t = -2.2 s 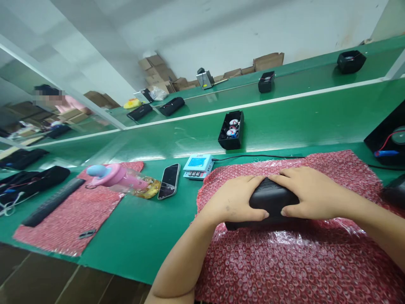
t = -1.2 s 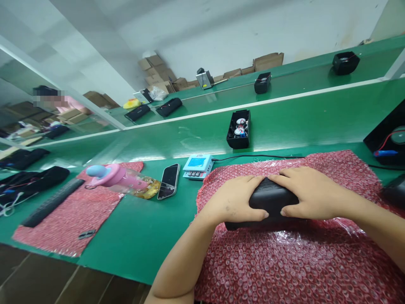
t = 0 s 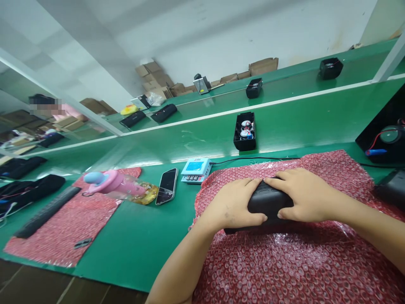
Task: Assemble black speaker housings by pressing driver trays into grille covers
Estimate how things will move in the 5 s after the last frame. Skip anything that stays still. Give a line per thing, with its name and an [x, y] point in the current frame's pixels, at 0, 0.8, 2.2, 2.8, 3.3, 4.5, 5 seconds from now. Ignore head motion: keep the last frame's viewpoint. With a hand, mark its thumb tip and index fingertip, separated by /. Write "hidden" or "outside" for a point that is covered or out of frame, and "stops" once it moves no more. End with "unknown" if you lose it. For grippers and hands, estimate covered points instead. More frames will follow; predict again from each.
black speaker driver tray: [245, 131] [245, 131] [261, 128] [264, 128] [267, 131] [281, 170] [285, 163]
left hand: [265, 220]/[264, 187] [270, 229]/[265, 186] [262, 235]/[262, 187] [264, 230]/[262, 188] [264, 231]/[262, 190] [259, 231]/[262, 189] [261, 236]/[263, 188]
right hand: [279, 212]/[266, 185] [286, 217]/[266, 191] [272, 130]/[269, 123] [255, 129]/[261, 126] [254, 138]/[265, 132] [275, 166]/[291, 162] [280, 157]/[291, 155]

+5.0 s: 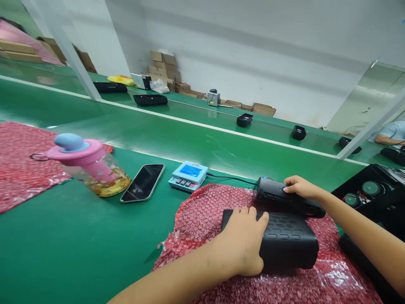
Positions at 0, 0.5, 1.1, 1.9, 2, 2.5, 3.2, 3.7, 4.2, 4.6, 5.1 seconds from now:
assembled black speaker housing: [272, 241] [282, 241] [283, 243] [282, 243] [282, 243] [283, 243] [283, 242] [285, 242] [295, 260] [216, 102] [249, 142]
black speaker driver tray: [288, 198] [290, 195] [291, 196] [290, 196] [290, 196] [290, 196] [291, 197] [293, 198] [296, 199] [297, 201] [302, 211]
left hand: [263, 266]/[266, 216] [271, 292]/[278, 224] [270, 288]/[279, 225] [270, 291]/[279, 225] [269, 292]/[279, 225] [270, 292]/[280, 226] [271, 292]/[280, 226] [270, 289]/[279, 225] [246, 273]/[278, 253] [242, 135]/[209, 110] [252, 151]/[243, 129]
right hand: [280, 191]/[288, 192] [279, 189]/[285, 192] [284, 190]/[287, 192] [283, 191]/[286, 193] [283, 190]/[286, 193] [283, 190]/[286, 193] [283, 191]/[285, 193] [294, 198]/[284, 194] [292, 200]/[283, 193] [291, 206]/[280, 196] [290, 227]/[281, 218]

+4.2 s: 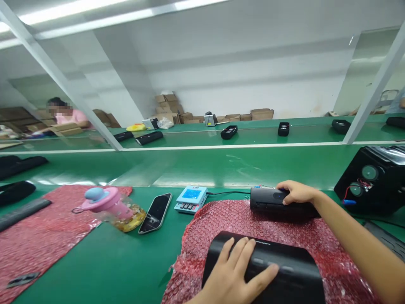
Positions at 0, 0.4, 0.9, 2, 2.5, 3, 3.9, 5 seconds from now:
assembled black speaker housing: [265, 269] [178, 142] [239, 154] [235, 174] stops
black speaker driver tray: [285, 203] [287, 204] [291, 214] [281, 221] [276, 225] [277, 224] [255, 231] [289, 230]
black grille cover: [386, 240] [386, 240] [386, 240] outside outside [370, 247] [285, 243] [284, 210]
left hand: [244, 285]/[271, 262] [207, 160]/[175, 148] [244, 161]/[232, 143] [264, 234]/[253, 198] [263, 238]/[259, 204] [262, 237]/[264, 216] [279, 292]/[292, 294] unknown
right hand: [285, 203]/[277, 198] [285, 210]/[274, 201] [286, 232]/[277, 224] outside/[391, 226] outside/[364, 213] unknown

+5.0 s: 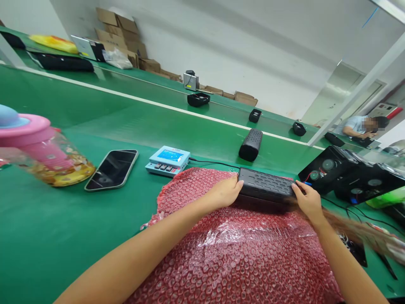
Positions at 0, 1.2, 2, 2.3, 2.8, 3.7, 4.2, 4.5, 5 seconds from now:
black speaker driver tray: [266, 199] [269, 199] [248, 193] [253, 199] [254, 199] [249, 200] [254, 202] [249, 200] [248, 199]
black grille cover: [266, 183] [271, 186] [251, 178] [255, 184] [257, 184] [254, 185] [259, 188] [253, 186] [255, 185]
right hand: [293, 185]/[294, 182] [292, 160]/[289, 149] [268, 201]/[261, 180] [269, 203]/[261, 189] [266, 204]/[260, 192] [260, 208]/[252, 190] [255, 207]/[247, 192] [259, 202]/[245, 191] [262, 205]/[242, 191]

